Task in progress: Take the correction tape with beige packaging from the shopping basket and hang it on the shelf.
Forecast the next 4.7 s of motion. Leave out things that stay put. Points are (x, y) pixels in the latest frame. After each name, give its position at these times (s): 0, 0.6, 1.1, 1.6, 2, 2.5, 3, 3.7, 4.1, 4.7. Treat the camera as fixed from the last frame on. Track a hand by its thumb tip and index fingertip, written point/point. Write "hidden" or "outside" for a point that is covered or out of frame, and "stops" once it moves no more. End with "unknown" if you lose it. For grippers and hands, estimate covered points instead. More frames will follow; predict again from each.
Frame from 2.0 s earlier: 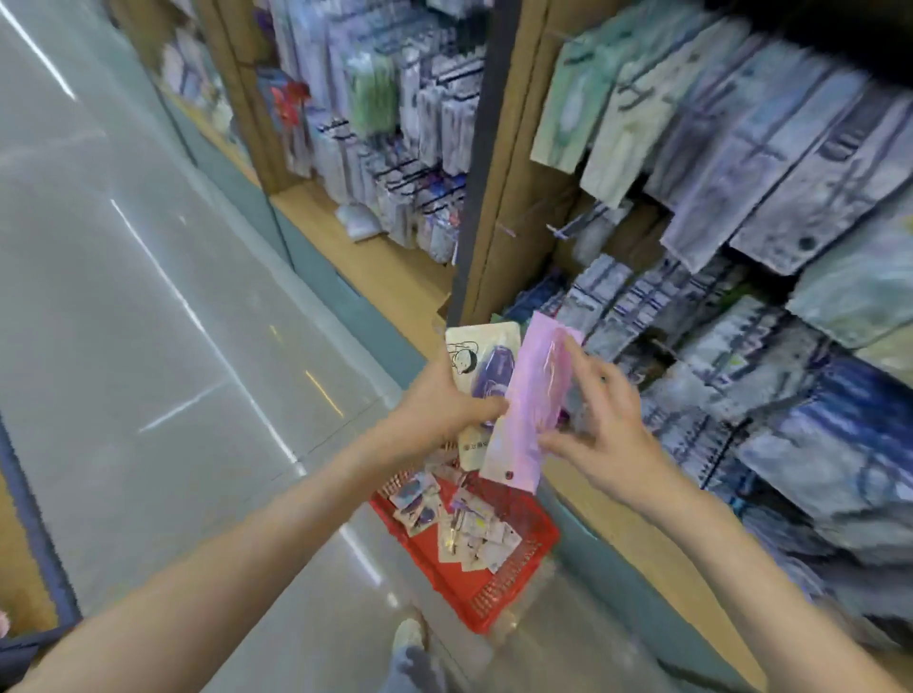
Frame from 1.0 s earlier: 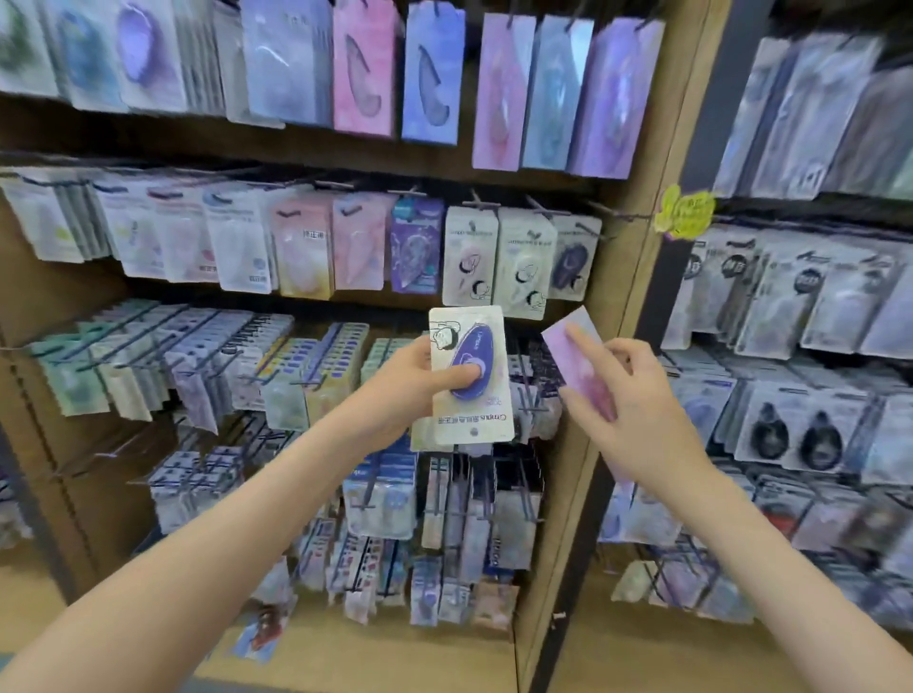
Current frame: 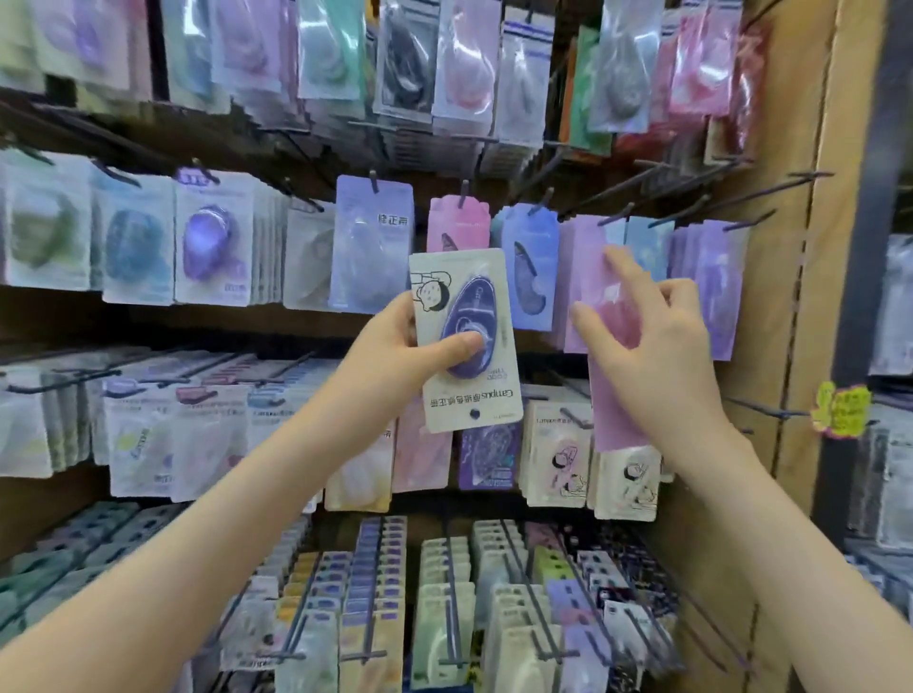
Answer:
pink correction tape pack: (622, 357) (761, 294) (748, 287) (754, 293) (753, 287) (703, 286) (724, 287) stops
beige correction tape pack with purple dispenser: (465, 340) (613, 294) (608, 313) (612, 311) (609, 310) (630, 347) (645, 605) (751, 493) (738, 486) (667, 442)
left hand: (476, 338)/(466, 307) (632, 287)/(615, 263) (627, 307)/(609, 284) (632, 302)/(613, 282) (628, 303)/(612, 280) (654, 349)/(644, 311) (690, 622)/(677, 585) (649, 485)/(651, 443) (621, 490)/(637, 430) (602, 480)/(627, 432)
right hand: (579, 306)/(610, 244) (754, 243)/(787, 212) (742, 241)/(794, 204) (749, 249)/(804, 208) (739, 245)/(783, 204) (717, 280)/(768, 216) (705, 626)/(652, 553) (702, 510)/(763, 438) (695, 496)/(747, 432) (642, 456)/(678, 405)

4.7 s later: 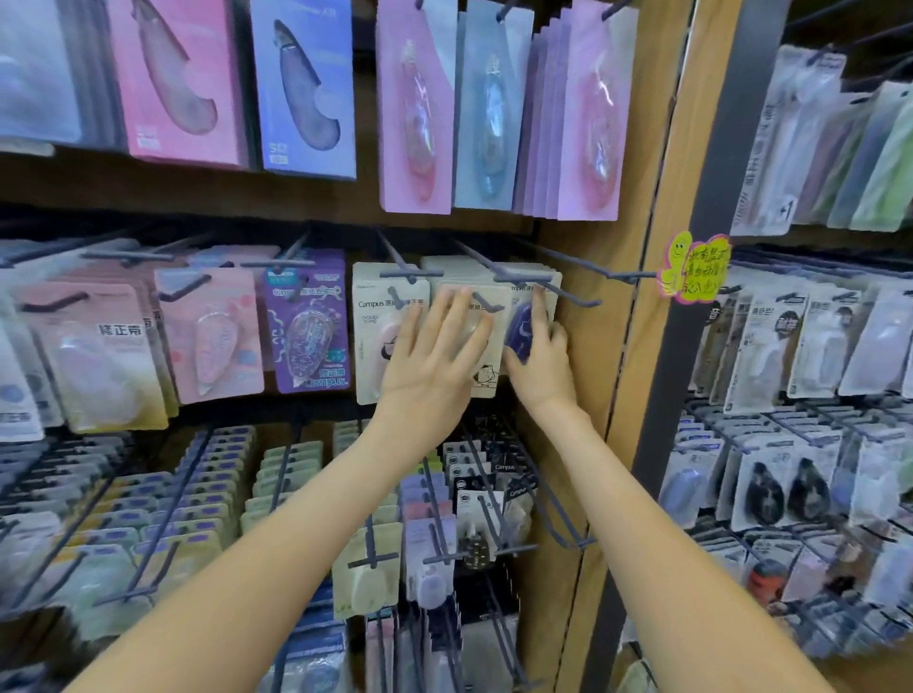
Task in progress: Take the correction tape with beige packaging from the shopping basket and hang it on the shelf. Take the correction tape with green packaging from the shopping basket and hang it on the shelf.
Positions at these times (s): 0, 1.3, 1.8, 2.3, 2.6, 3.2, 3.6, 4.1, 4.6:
green correction tape pack: hidden hidden hidden outside outside outside outside (64, 580) (281, 137)
purple correction tape pack: hidden hidden outside outside outside outside outside outside (600, 156)
left hand: (448, 372)/(474, 315) outside outside outside outside outside outside outside/(47, 685) (284, 232)/(291, 186)
right hand: (501, 342)/(542, 282) outside outside outside outside outside outside outside/(248, 465) (581, 128)/outside

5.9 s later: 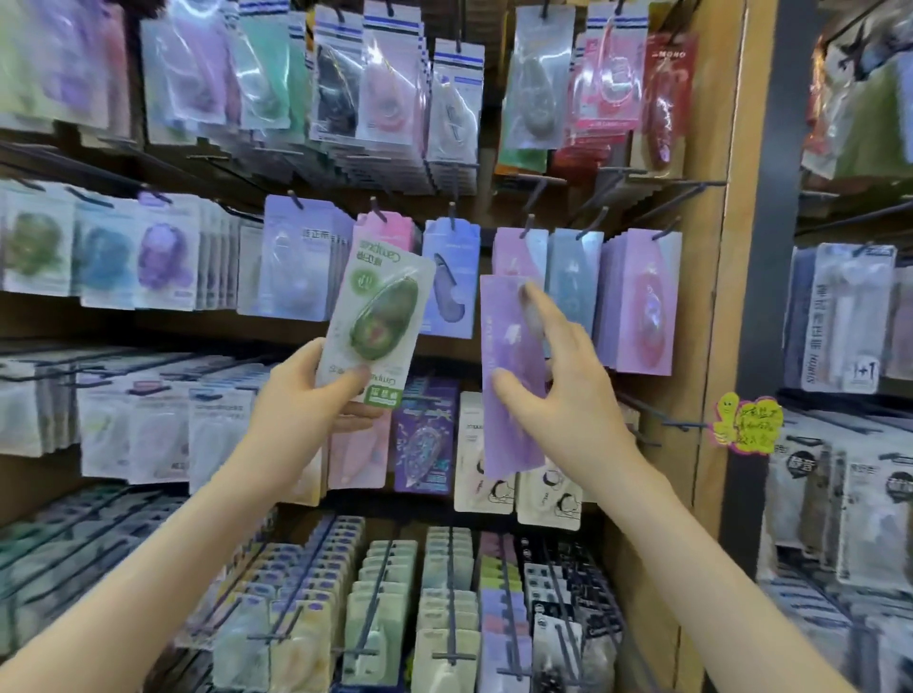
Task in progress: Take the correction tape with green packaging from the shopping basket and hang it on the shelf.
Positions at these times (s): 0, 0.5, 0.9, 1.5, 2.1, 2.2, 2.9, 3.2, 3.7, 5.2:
pink correction tape pack: (649, 303) (649, 303) (649, 303) (649, 303) (649, 303) (649, 303) (649, 303) (649, 303) (649, 303) (541, 290)
green correction tape pack: (377, 321) (344, 248) (350, 300) (416, 333) (358, 313) (349, 310) (355, 314) (359, 313) (354, 316) (369, 313)
purple correction tape pack: (514, 374) (499, 357) (494, 335) (463, 340) (409, 312) (398, 309) (403, 313) (407, 311) (403, 313) (416, 312)
pink correction tape pack: (522, 257) (522, 257) (522, 257) (522, 257) (522, 257) (505, 286) (505, 290) (495, 288) (486, 290) (486, 290)
left hand: (367, 364)/(369, 353) (308, 276)/(304, 275) (318, 243)/(315, 250) (456, 309)/(460, 287) (389, 280)/(388, 263) (379, 278)/(375, 260) (382, 283)/(382, 266) (388, 279)/(386, 262) (383, 281)/(380, 262) (399, 282)/(397, 260)
right hand: (494, 367)/(525, 274) (489, 339)/(514, 266) (488, 312)/(515, 230) (446, 324)/(480, 251) (496, 310)/(560, 257) (477, 311)/(545, 252) (500, 313)/(535, 237) (480, 309)/(536, 244) (519, 289)/(556, 261) (510, 290)/(546, 214)

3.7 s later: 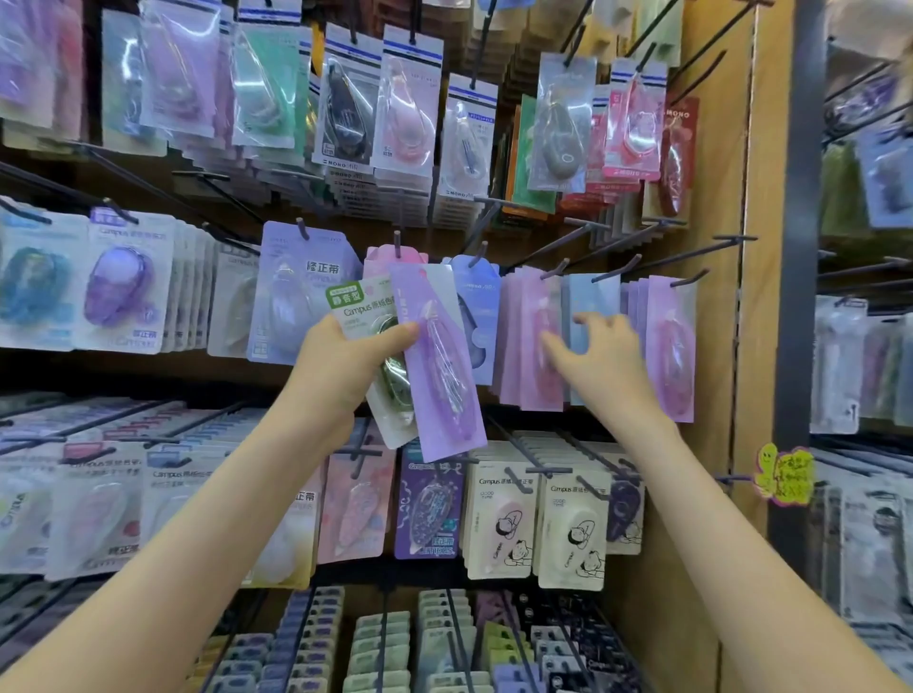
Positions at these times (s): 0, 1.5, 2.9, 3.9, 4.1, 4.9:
pink correction tape pack: (672, 349) (579, 336) (557, 308) stops
green correction tape pack: (381, 364) (401, 360) (493, 369) (581, 368) (579, 371) (200, 372)
purple correction tape pack: (438, 361) (452, 360) (541, 371) (688, 349) (669, 349) hidden
left hand: (417, 325)/(412, 304) (434, 326)/(432, 302) (526, 345)/(525, 317) (597, 338)/(591, 316) (592, 343)/(591, 322) (197, 373)/(216, 354)
right hand: (548, 333)/(580, 305) (550, 336)/(585, 258) (513, 377)/(537, 279) (663, 334)/(708, 271) (647, 345)/(681, 289) (187, 403)/(202, 270)

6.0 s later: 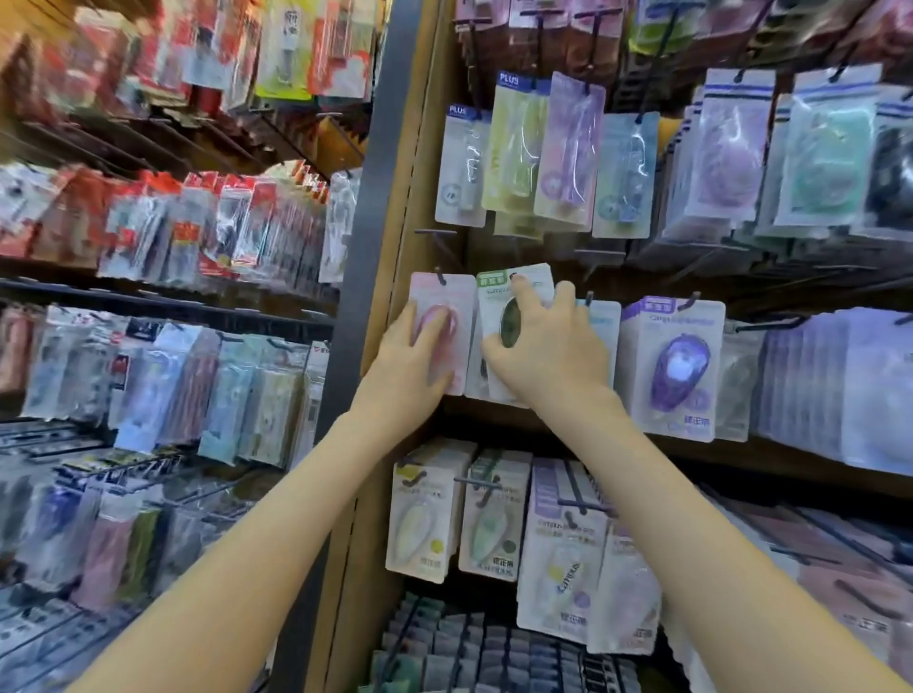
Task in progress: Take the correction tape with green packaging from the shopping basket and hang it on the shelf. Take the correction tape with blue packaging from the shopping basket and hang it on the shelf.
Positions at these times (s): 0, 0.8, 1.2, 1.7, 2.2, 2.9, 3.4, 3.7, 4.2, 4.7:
left hand: (447, 369)/(442, 306) (445, 466)/(438, 403) outside unknown
right hand: (492, 324)/(519, 265) (473, 455)/(505, 371) outside unknown

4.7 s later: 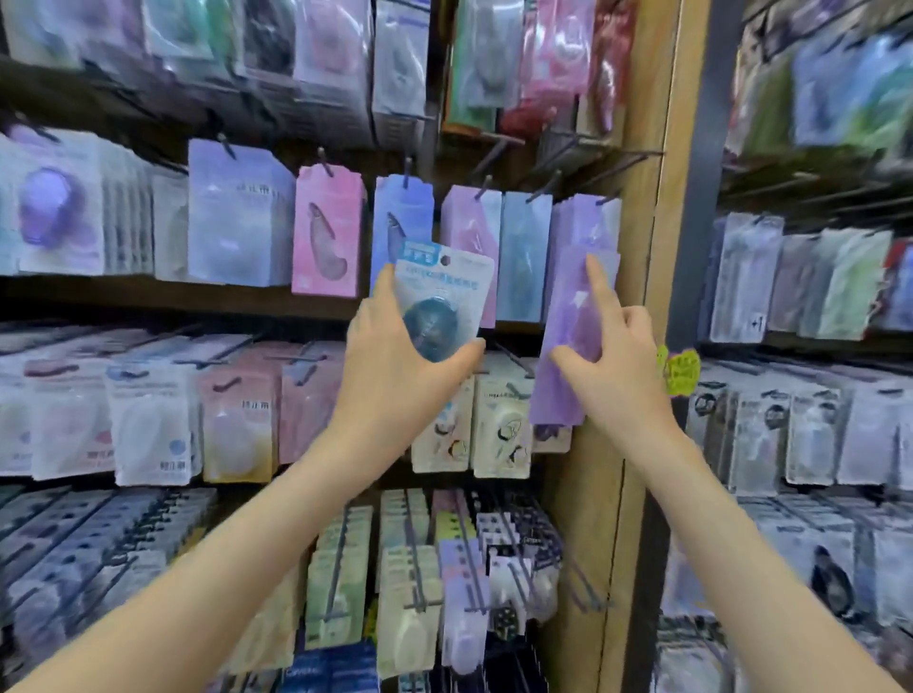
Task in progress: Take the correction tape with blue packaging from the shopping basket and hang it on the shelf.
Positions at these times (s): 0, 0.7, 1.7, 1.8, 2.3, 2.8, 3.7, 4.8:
purple correction tape pack: (575, 336) (606, 252) (598, 260) hidden hidden hidden hidden hidden
blue correction tape pack: (437, 321) (480, 260) (337, 293) (265, 300) outside (35, 196) (50, 193) (52, 190)
left hand: (482, 338)/(419, 271) (521, 265)/(475, 229) (323, 257)/(330, 249) (227, 273)/(242, 252) outside outside outside outside
right hand: (557, 337)/(595, 249) (600, 244)/(632, 183) (356, 317)/(353, 238) (281, 313)/(263, 242) outside outside outside outside

